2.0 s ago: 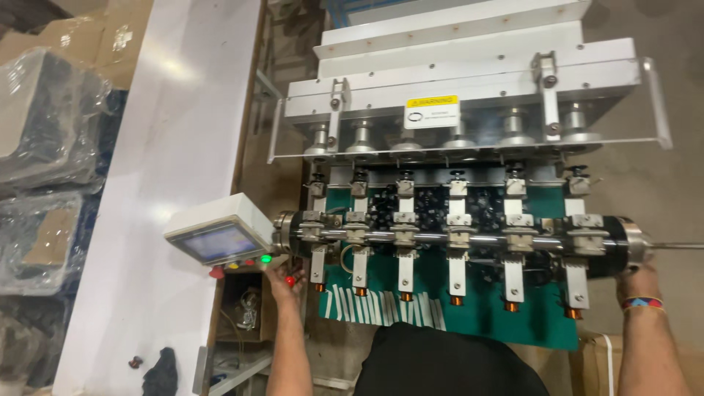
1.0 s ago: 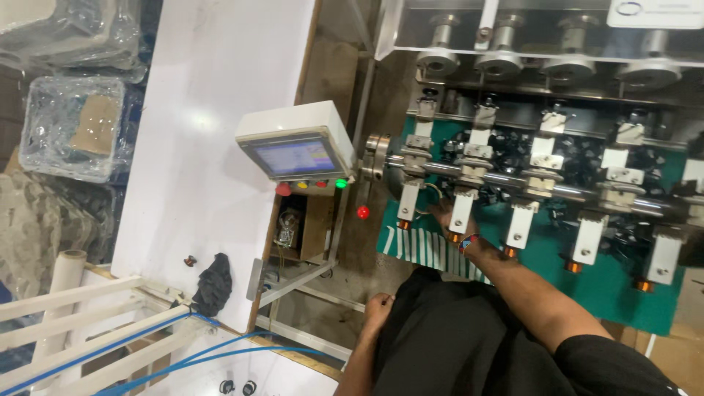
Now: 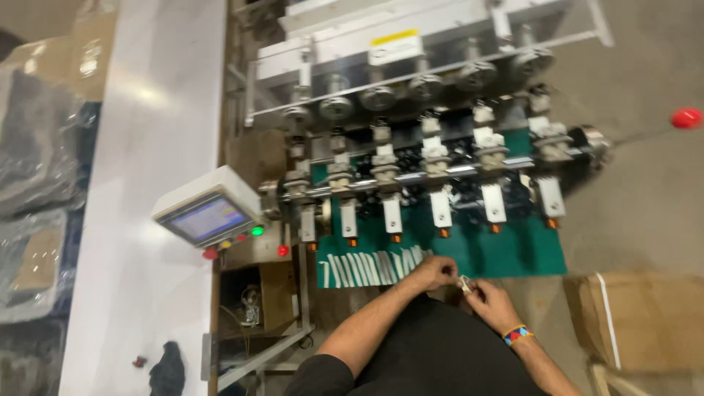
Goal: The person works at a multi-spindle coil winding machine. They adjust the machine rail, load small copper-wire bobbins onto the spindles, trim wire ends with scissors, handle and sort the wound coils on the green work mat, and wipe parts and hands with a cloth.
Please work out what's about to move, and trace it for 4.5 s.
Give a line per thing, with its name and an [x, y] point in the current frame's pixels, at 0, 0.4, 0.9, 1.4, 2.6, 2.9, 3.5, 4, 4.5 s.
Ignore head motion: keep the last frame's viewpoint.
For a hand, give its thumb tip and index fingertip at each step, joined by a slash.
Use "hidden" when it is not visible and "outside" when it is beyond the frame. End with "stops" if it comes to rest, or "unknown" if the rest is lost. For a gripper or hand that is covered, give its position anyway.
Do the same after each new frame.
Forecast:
roll of white tape: [468, 286] [497, 312] [495, 305] [479, 315] [479, 312] [473, 315] [470, 300] [470, 311] [461, 312]
strip of white tape: hidden [497, 285] [490, 273] [490, 267] stops
left hand: [470, 285]/[459, 276] [501, 270]/[493, 263] [489, 249]/[487, 242] [485, 301]/[473, 286] [478, 255]/[469, 240] [481, 302]/[465, 286] [473, 266]/[461, 244] [468, 264]/[459, 252] [463, 292]/[453, 287]
right hand: [461, 286]/[463, 282] [503, 291]/[493, 304] [498, 279]/[489, 296] [472, 304]/[474, 300] [479, 285]/[472, 302] [465, 294]/[465, 289] [465, 293]/[468, 302] [472, 284]/[461, 299] [454, 302]/[451, 302]

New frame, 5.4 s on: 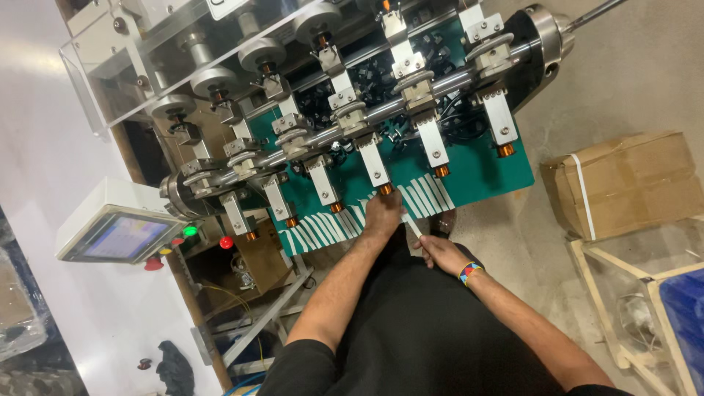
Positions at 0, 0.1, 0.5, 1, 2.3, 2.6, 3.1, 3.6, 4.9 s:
roll of white tape: [426, 252] [423, 248] [445, 230] [410, 205] [281, 182] [281, 182] hidden hidden hidden
black-handled scissors: [462, 120] [462, 120] [462, 120] [462, 120] hidden [455, 200] [623, 23] [502, 26] [463, 67]
left hand: [406, 202]/[401, 202] [403, 190]/[401, 193] [390, 233]/[382, 220] [364, 330]/[366, 330] [331, 272]/[330, 271] [335, 267]/[337, 269] [426, 66]/[427, 66] [451, 8]/[440, 18] [381, 20]/[373, 28]
right hand: [411, 227]/[405, 240] [412, 219]/[407, 236] [429, 234]/[432, 231] [410, 234]/[396, 222] [446, 137]/[445, 114] [459, 212]/[469, 193] [621, 74]/outside [532, 27]/outside [475, 66]/[456, 27]

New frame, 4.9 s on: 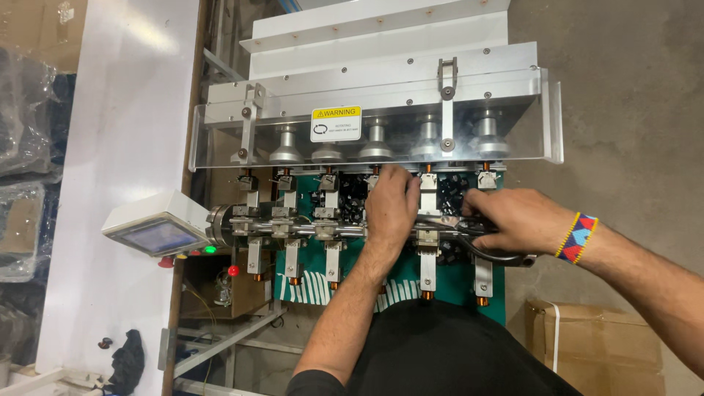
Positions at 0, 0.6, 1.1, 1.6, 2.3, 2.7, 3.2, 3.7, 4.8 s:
black-handled scissors: [469, 234] [487, 264] [385, 228] [432, 269] [328, 223] [336, 254] [280, 221] [271, 251] [302, 279]
left hand: [420, 184]/[412, 185] [433, 197]/[423, 199] [363, 192]/[359, 193] [393, 199]/[388, 199] [316, 183]/[311, 183] [343, 195]/[342, 191] [279, 197]/[275, 200] [292, 198]/[291, 199] [230, 193]/[228, 191]
right hand: [473, 247]/[470, 213] [500, 283]/[495, 244] [402, 246]/[401, 211] [448, 288]/[439, 251] [351, 239]/[355, 211] [365, 279]/[366, 244] [304, 240]/[311, 205] [312, 272]/[315, 243] [338, 295]/[341, 278]

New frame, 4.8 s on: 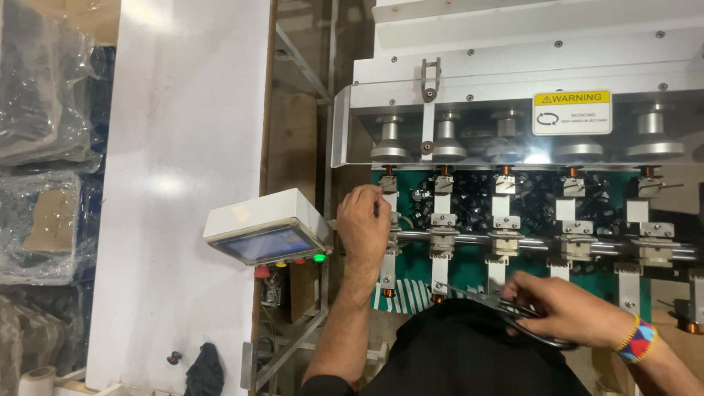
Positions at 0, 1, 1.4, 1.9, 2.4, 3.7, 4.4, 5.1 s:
black-handled scissors: [503, 307] hidden hidden hidden hidden [657, 271] stops
copper-wound bobbin: [694, 328] [694, 328] [694, 328] [694, 328] [686, 320] [530, 342] [543, 345] [583, 356]
strip of white tape: hidden [565, 318] [565, 318] [565, 318] [565, 318] [565, 318] [565, 318] [570, 377]
left hand: [382, 197]/[381, 194] [485, 262]/[475, 256] [628, 325]/[628, 312] [680, 340]/[666, 338] [661, 326]/[655, 332] [522, 347]/[523, 322] [538, 351]/[526, 327] [560, 365]/[574, 343]
right hand: [516, 321]/[508, 299] [597, 262]/[606, 249] [598, 350]/[595, 340] [654, 362]/[647, 349] [666, 309]/[635, 311] [537, 366]/[537, 368] [573, 306]/[570, 296] [569, 357]/[567, 337]

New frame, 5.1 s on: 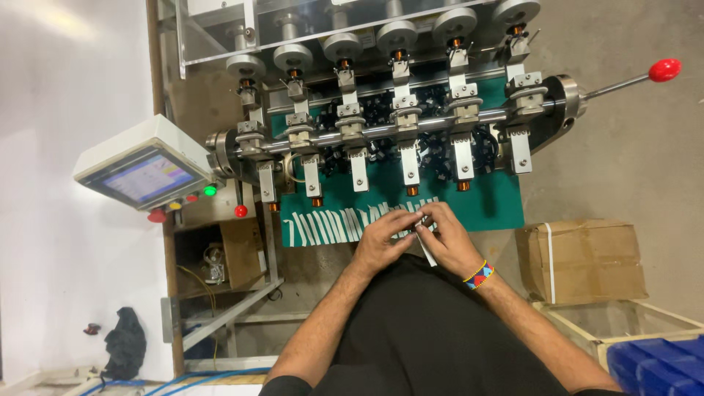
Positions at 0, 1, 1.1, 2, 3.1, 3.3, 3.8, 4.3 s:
copper-wound bobbin: [422, 221] [365, 238] [369, 239] [483, 215] [480, 194] stops
copper-wound bobbin: [464, 185] [464, 185] [464, 185] hidden [414, 235] [382, 225] [365, 243] [385, 211]
strip of white tape: [427, 249] [372, 240] [377, 240] hidden hidden hidden hidden hidden
left hand: [413, 237]/[417, 213] [361, 251]/[368, 214] [366, 250]/[370, 208] [458, 195]/[479, 165] [408, 246]/[418, 226] [382, 236]/[386, 214] [367, 252]/[373, 236] [384, 218]/[384, 204]
right hand: [420, 229]/[418, 215] [386, 232]/[385, 226] [382, 236]/[383, 228] [480, 215]/[478, 214] [425, 220]/[424, 242] [400, 223]/[394, 248] [378, 242]/[380, 240] [397, 240]/[397, 246]

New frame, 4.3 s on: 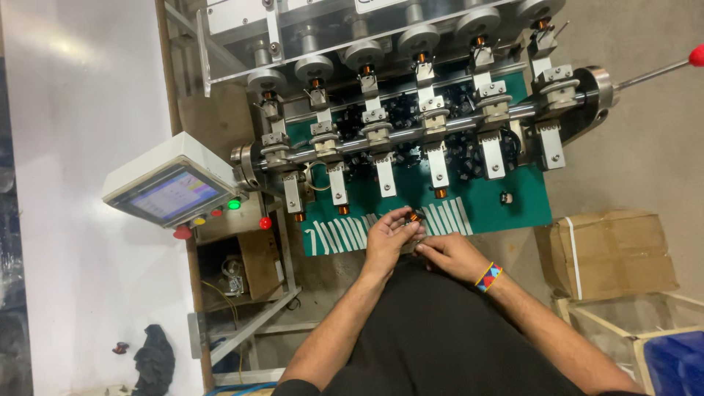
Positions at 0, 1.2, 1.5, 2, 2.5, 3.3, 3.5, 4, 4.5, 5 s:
copper-wound bobbin: [414, 218] [433, 230] [407, 232] [393, 243] [413, 230] [501, 201] [509, 201] stops
copper-wound bobbin: [441, 192] [441, 192] [441, 192] [441, 192] [441, 192] [441, 192] [441, 192] [425, 240] [391, 224] [407, 219]
strip of white tape: [464, 216] [443, 249] [406, 232] [400, 244] hidden hidden hidden hidden hidden hidden
left hand: [412, 225]/[410, 210] [431, 237]/[435, 217] [398, 241]/[403, 226] [391, 255]/[392, 214] [417, 238]/[408, 211] [413, 196]/[410, 194] [427, 195]/[429, 196] [419, 250]/[423, 227] [391, 234]/[393, 214] [408, 229]/[406, 209]
right hand: [425, 246]/[424, 251] [442, 240]/[445, 231] [426, 245]/[426, 242] [405, 235]/[407, 226] [424, 247]/[420, 229] [495, 204]/[498, 196] [458, 204]/[451, 194] [431, 222]/[433, 245] [415, 254]/[410, 258] [415, 248]/[413, 257]

